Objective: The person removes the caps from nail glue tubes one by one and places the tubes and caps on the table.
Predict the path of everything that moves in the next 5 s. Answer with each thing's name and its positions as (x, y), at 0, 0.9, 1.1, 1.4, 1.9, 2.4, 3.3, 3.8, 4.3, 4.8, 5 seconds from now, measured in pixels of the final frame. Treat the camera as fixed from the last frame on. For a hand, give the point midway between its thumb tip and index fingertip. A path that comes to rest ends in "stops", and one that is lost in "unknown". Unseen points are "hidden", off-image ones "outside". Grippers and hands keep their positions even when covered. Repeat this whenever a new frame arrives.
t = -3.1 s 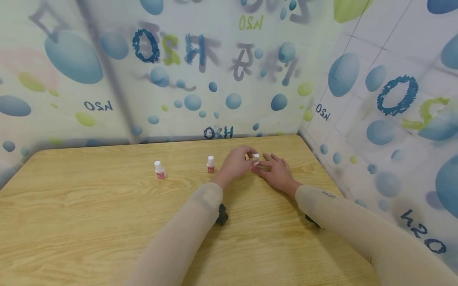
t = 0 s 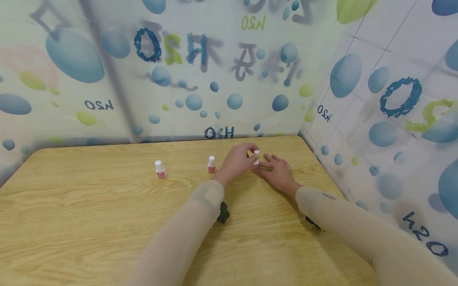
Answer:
small white glue cap: (256, 153) (258, 151) (257, 149) (254, 147) (248, 153) (248, 152) (247, 159) (248, 165) stops
left hand: (255, 153) (257, 151) (256, 149) (255, 148) (248, 155) (248, 153) (244, 160) (244, 166) (243, 169) (241, 166) (239, 166)

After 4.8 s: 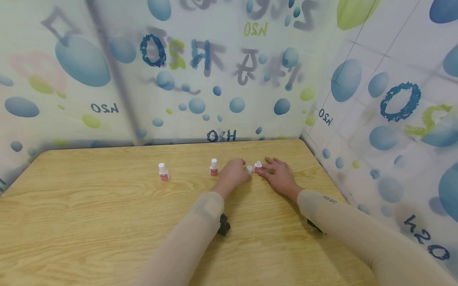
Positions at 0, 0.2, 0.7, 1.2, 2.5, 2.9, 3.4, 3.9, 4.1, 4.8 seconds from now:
left hand: (243, 169) (241, 169) (233, 148) (217, 142) (203, 148) (207, 157) (211, 159) stops

